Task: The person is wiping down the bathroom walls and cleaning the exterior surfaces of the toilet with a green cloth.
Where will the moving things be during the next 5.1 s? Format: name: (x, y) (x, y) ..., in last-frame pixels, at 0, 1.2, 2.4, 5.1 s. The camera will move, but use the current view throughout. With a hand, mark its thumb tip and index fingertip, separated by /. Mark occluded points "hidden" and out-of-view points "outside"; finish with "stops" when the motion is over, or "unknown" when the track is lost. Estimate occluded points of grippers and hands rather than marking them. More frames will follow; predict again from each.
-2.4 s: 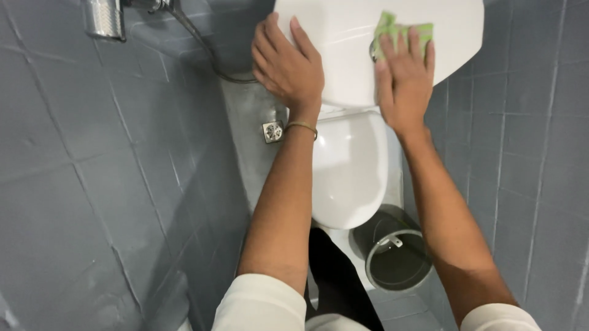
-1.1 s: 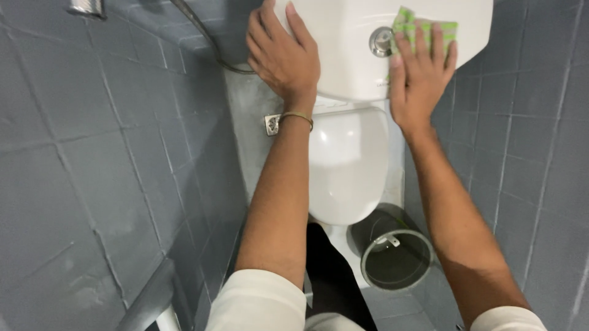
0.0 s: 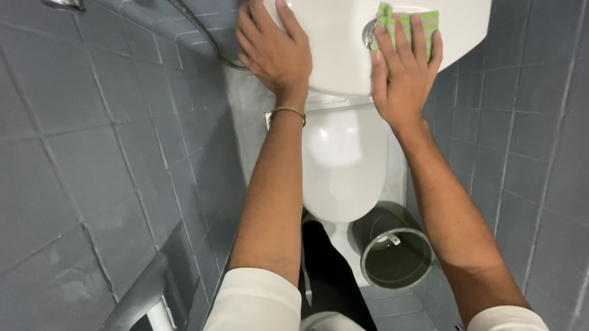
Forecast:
green striped cleaning cloth: (406, 29) (369, 37) (397, 6) hidden
right hand: (377, 52)/(378, 25) (338, 56)/(334, 28) outside unknown

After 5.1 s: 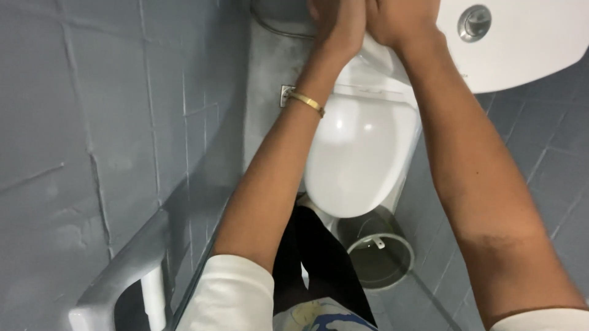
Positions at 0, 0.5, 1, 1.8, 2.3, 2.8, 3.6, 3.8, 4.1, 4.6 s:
green striped cleaning cloth: hidden (470, 14) (476, 44) (480, 43) (521, 41) (513, 41) (497, 40) (511, 29) (476, 35) (503, 25)

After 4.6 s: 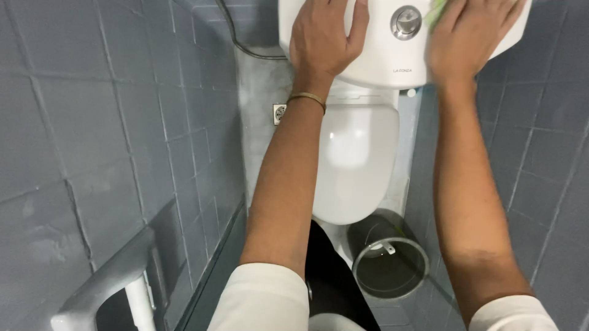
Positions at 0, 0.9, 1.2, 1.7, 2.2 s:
green striped cleaning cloth: (436, 13) outside outside (388, 8) (464, 25)
left hand: (360, 2)/outside (372, 5)/outside (369, 2)/outside (372, 7)/outside outside
right hand: outside outside outside (355, 17)/outside (472, 21)/outside

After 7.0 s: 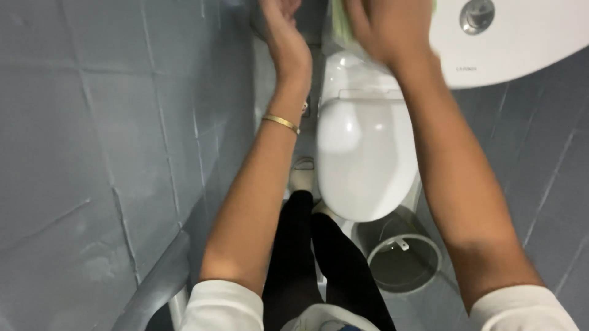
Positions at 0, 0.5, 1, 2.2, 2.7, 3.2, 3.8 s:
green striped cleaning cloth: hidden (383, 39) (447, 39) hidden (514, 109) (449, 150) (397, 138)
left hand: (265, 0)/outside outside (439, 8)/(434, 1) (463, 26)/(462, 4) unknown

